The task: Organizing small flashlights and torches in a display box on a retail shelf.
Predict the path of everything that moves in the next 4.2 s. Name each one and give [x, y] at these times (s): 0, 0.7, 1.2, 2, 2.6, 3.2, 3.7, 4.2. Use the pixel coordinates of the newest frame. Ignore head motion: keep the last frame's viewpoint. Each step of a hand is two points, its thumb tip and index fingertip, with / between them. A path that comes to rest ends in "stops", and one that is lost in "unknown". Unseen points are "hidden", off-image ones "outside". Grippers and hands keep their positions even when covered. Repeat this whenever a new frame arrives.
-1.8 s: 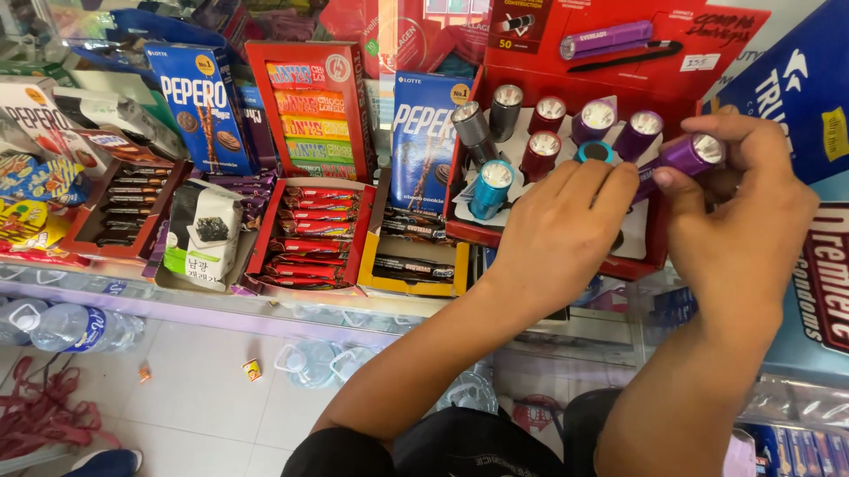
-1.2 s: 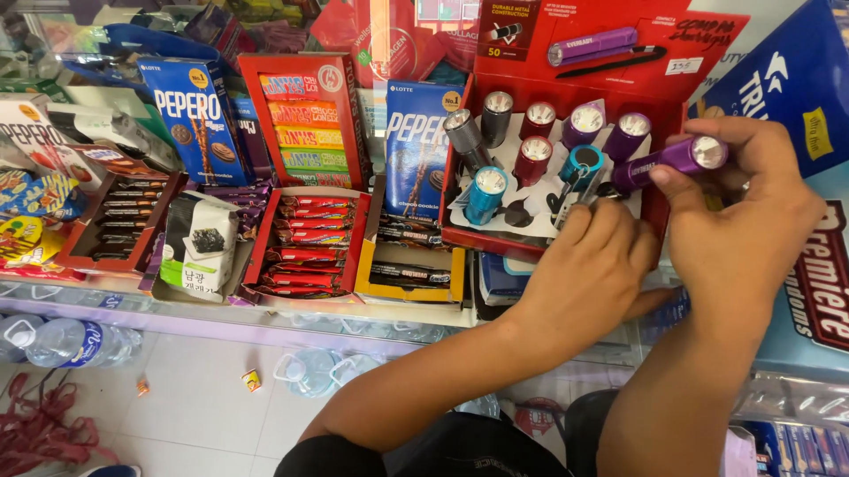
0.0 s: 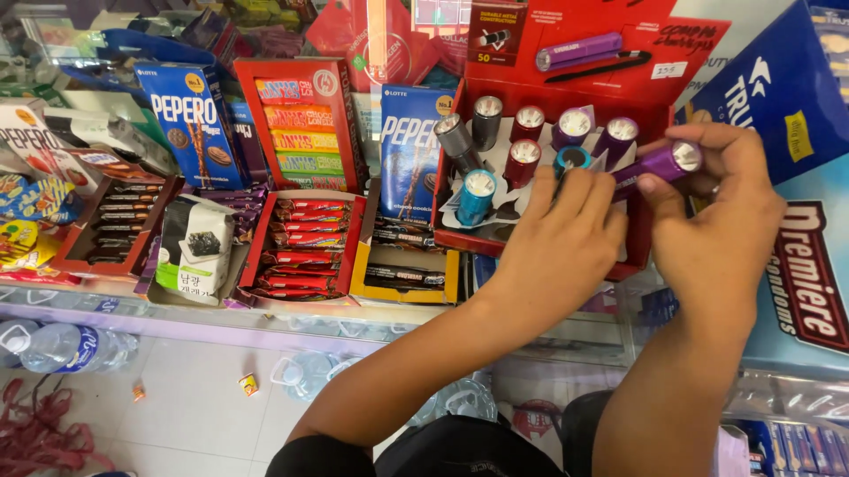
purple flashlight: [653, 168] [638, 175] [634, 169] [618, 169] [642, 212] stops
teal flashlight with barcode tag: [570, 164] [570, 164] [570, 164] [570, 164] [570, 164] [588, 165] stops
dark gray flashlight: [456, 143] [456, 143] [456, 143] [456, 143] [456, 143] [456, 143] [489, 122] [494, 135]
left hand: [599, 235]/[596, 214] [602, 260]/[585, 213] [597, 256]/[589, 209] [597, 256]/[582, 224] [530, 208]/[524, 168] [506, 210]/[491, 154] [496, 148]/[487, 96] [500, 172]/[475, 101]
right hand: [647, 176]/[688, 134] [612, 183]/[641, 149] [620, 170]/[635, 132] [599, 181]/[650, 143] [599, 127]/[642, 84] [585, 186]/[604, 145] [505, 190]/[513, 167] [589, 207]/[612, 179]

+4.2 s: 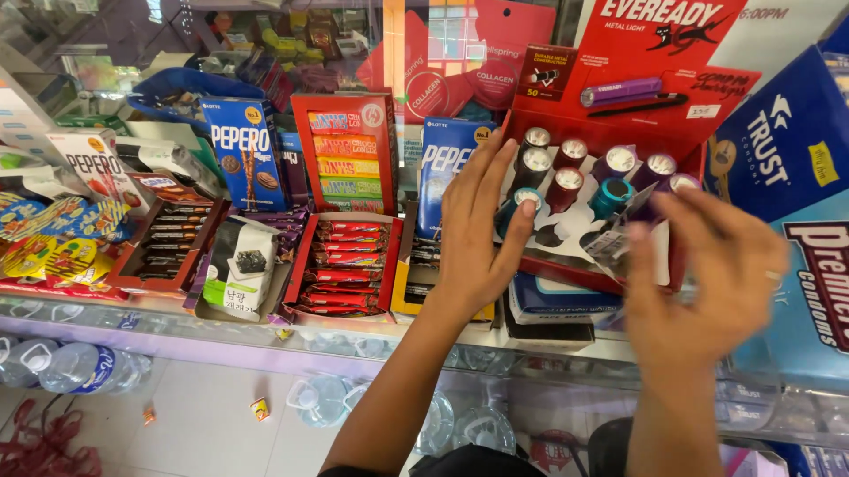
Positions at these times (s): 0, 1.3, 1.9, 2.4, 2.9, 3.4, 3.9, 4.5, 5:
teal flashlight with barcode tag: [609, 199] [777, 195] [604, 237] [585, 232] [567, 214] [630, 207] [740, 157] [617, 208] [611, 202]
left hand: [530, 204]/[508, 143] [580, 234]/[586, 186] [553, 277]/[543, 253] [550, 273]/[544, 252] [549, 268]/[534, 249] [529, 269]/[516, 240] [524, 267]/[522, 241] [540, 270]/[526, 243] [540, 263]/[524, 243]
right hand: [612, 235]/[633, 211] [834, 209]/[802, 169] [592, 259]/[640, 201] [573, 222]/[576, 202] [540, 223]/[568, 176] [592, 210]/[659, 150] [707, 215]/[720, 191] [587, 213]/[635, 186] [594, 208]/[628, 172]

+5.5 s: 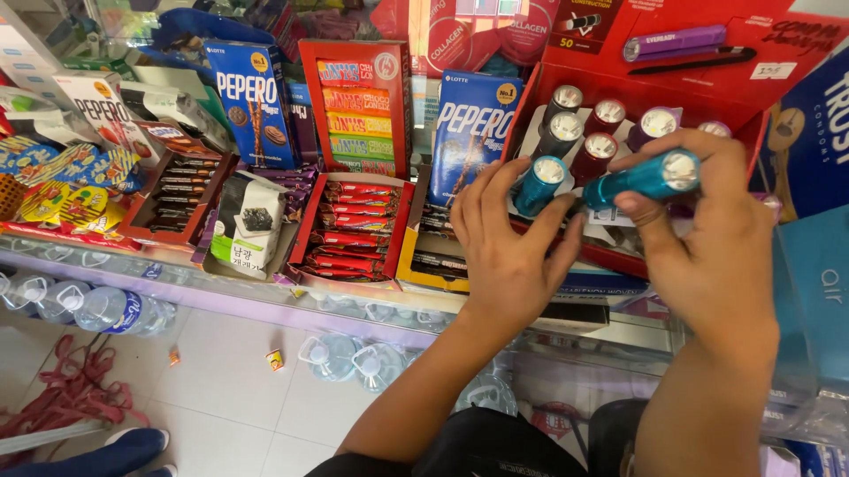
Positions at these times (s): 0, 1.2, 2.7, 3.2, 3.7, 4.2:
teal flashlight with barcode tag: [641, 180] [633, 181] [606, 186] [593, 184] [582, 188] [576, 182]
left hand: [580, 222]/[570, 195] [600, 243]/[559, 204] [551, 268]/[563, 229] [585, 277]/[570, 236] [594, 286]/[599, 248] [551, 258]/[556, 221]
right hand: [618, 187]/[666, 151] [610, 187]/[651, 142] [595, 187]/[641, 143] [574, 185]/[640, 155] [571, 205]/[596, 152] [565, 198]/[594, 151]

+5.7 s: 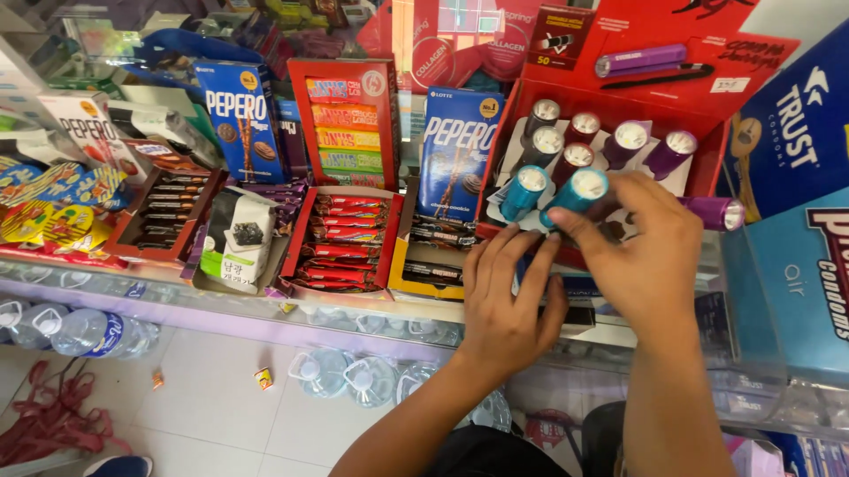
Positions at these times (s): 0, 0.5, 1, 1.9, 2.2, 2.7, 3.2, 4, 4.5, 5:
purple flashlight: [708, 212] [708, 212] [708, 212] [670, 173] [673, 171] [674, 186] stops
teal flashlight with barcode tag: [573, 199] [569, 200] [571, 200] [571, 200] [571, 200] [571, 200] [582, 204] [586, 206] [586, 206] [566, 174]
left hand: [554, 279]/[551, 237] [549, 281]/[552, 235] [554, 278]/[551, 237] [621, 229]/[628, 172] [625, 231]/[630, 170] [531, 246]/[511, 198] [545, 208]/[521, 172] [505, 208]/[496, 171] [504, 212]/[498, 173] [573, 208]/[584, 158]
right hand: [546, 219]/[581, 191] [543, 219]/[589, 205] [609, 233]/[650, 208] [634, 208]/[664, 161] [648, 196]/[678, 166] [648, 234]/[757, 204] [568, 232]/[619, 204] [550, 254]/[581, 232] [562, 248]/[580, 253] [575, 239]/[585, 215]

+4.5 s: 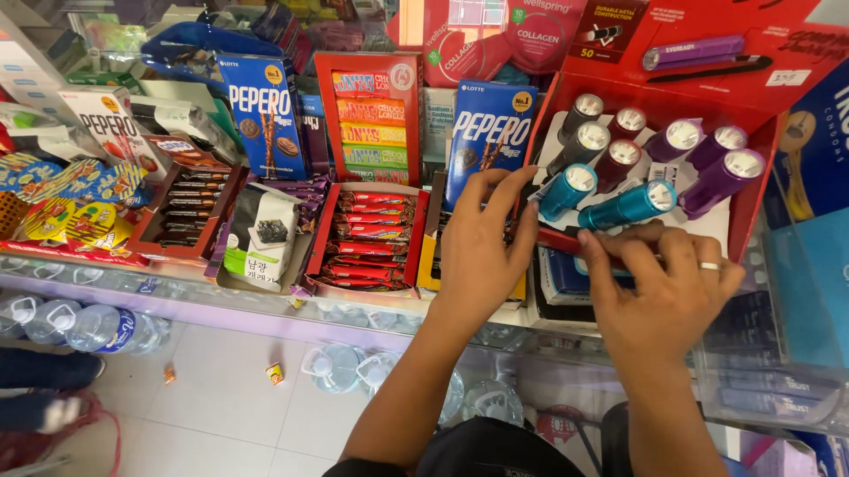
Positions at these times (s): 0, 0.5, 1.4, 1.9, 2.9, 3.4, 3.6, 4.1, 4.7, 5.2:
purple flashlight: [720, 183] [720, 183] [834, 172] [837, 139] [711, 189] [713, 178] [780, 169] [767, 180] [714, 187] [697, 186]
teal flashlight with barcode tag: [626, 207] [603, 167] [593, 178] stops
left hand: [532, 206]/[527, 166] [609, 202]/[625, 151] [682, 264]/[687, 221] [681, 255]/[673, 229] [661, 287]/[664, 240] [682, 282]/[668, 239] [656, 255]/[662, 222] [660, 232]/[656, 205] [668, 262]/[640, 221] [665, 262]/[639, 220]
right hand: [590, 244]/[609, 249] [604, 235]/[616, 210] [791, 209]/[836, 178] outside/[845, 141] [716, 169]/[766, 144] [694, 189]/[729, 161] [755, 187]/[813, 161] [762, 177]/[822, 164] [706, 181]/[740, 156] [659, 196]/[715, 186]

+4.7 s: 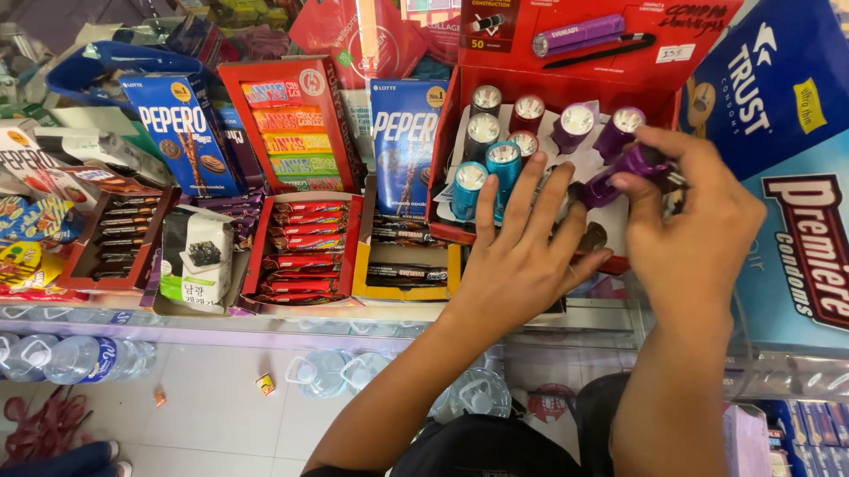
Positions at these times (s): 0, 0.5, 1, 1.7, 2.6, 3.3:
left hand: [600, 250]/[569, 210] [598, 250]/[570, 208] [602, 244]/[573, 211] [551, 239]/[532, 205] [532, 251]/[523, 219] [516, 247]/[501, 220]
right hand: [624, 166]/[651, 138] [587, 182]/[639, 167] [619, 180]/[654, 164] [625, 217]/[651, 208] [607, 179]/[652, 129] [499, 196]/[532, 138]

